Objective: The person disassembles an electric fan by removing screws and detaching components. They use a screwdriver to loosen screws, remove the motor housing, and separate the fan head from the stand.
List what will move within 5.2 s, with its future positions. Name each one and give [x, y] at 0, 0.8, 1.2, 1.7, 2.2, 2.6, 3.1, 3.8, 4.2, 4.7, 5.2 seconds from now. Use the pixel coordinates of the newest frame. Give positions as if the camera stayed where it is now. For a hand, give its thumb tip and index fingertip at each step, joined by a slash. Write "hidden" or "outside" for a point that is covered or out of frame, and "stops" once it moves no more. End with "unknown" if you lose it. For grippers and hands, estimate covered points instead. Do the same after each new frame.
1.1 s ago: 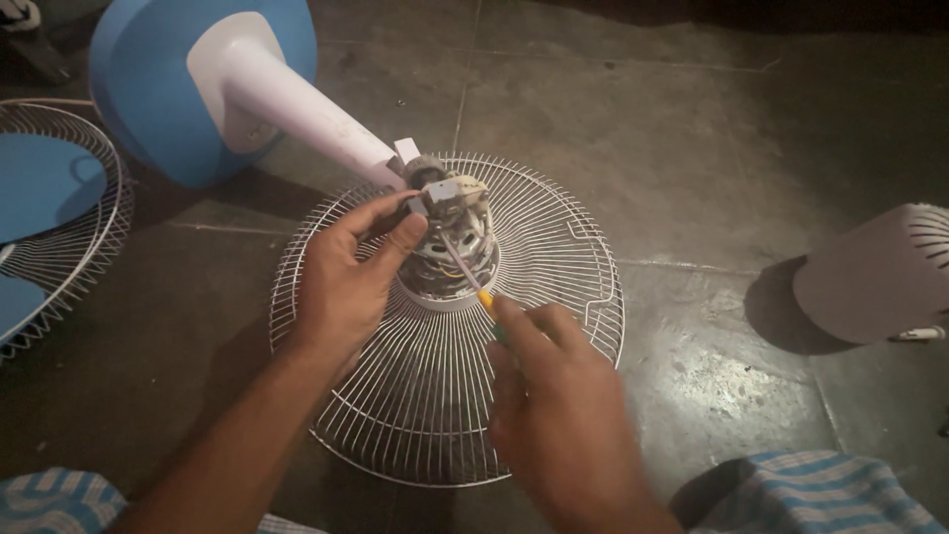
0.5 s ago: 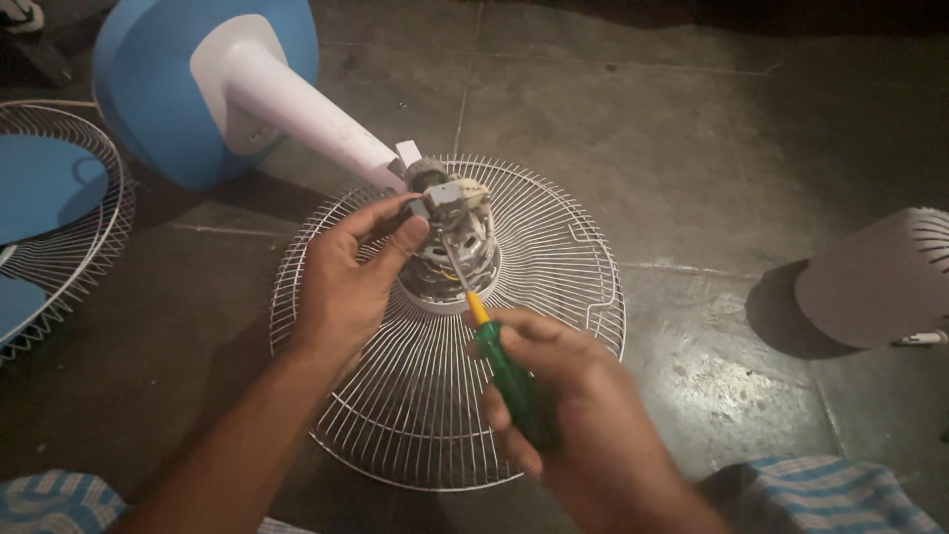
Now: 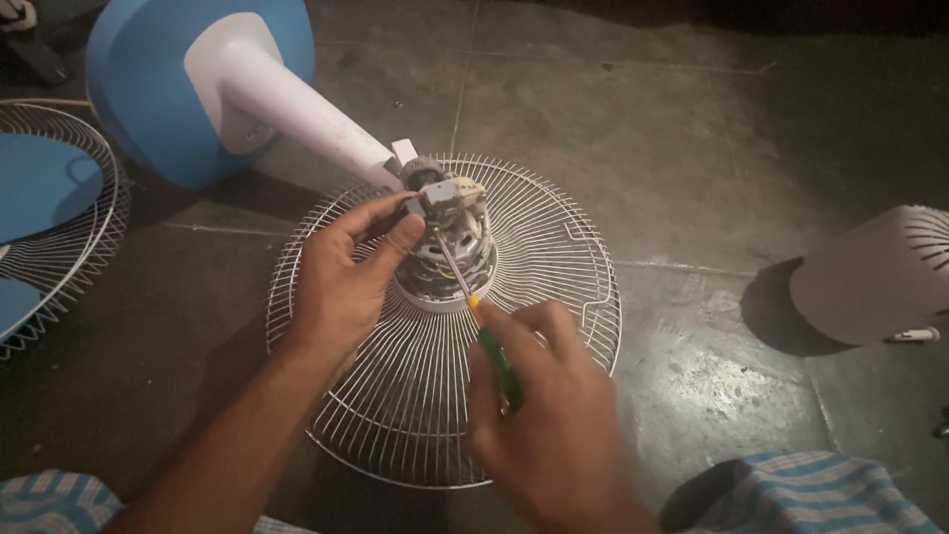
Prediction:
right hand: [472, 354]/[477, 305] [480, 334]/[487, 350] [489, 329]/[485, 342] [483, 347]/[487, 335] [523, 333]/[487, 346] [482, 356]/[489, 316] [518, 327]/[482, 343] [481, 343]/[492, 293] [511, 327]/[494, 322] [490, 349]/[495, 311] [507, 354]/[511, 325]

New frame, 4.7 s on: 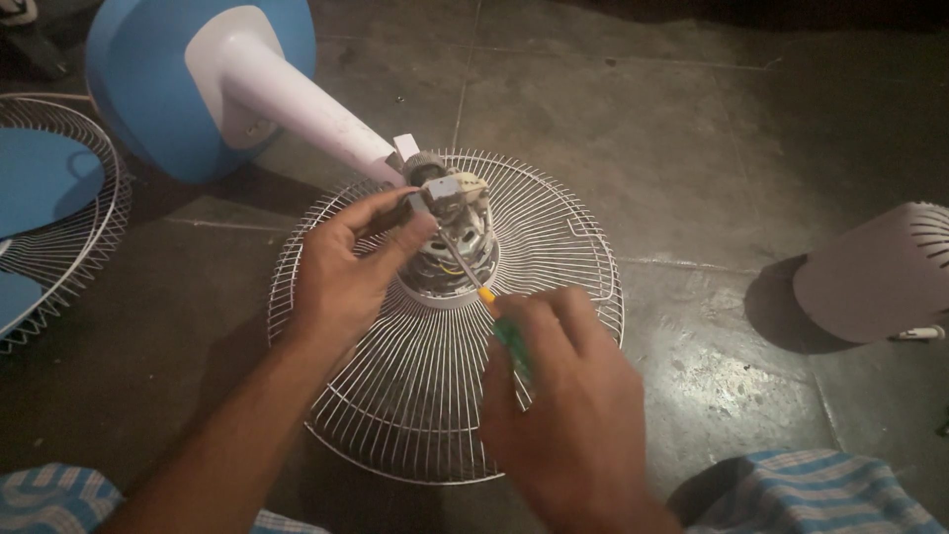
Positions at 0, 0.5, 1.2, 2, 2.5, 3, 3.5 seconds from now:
right hand: [494, 340]/[499, 302] [510, 346]/[513, 317] [513, 363]/[529, 326] [516, 357]/[532, 328] [496, 359]/[513, 326] [497, 359]/[514, 323] [493, 332]/[498, 331]

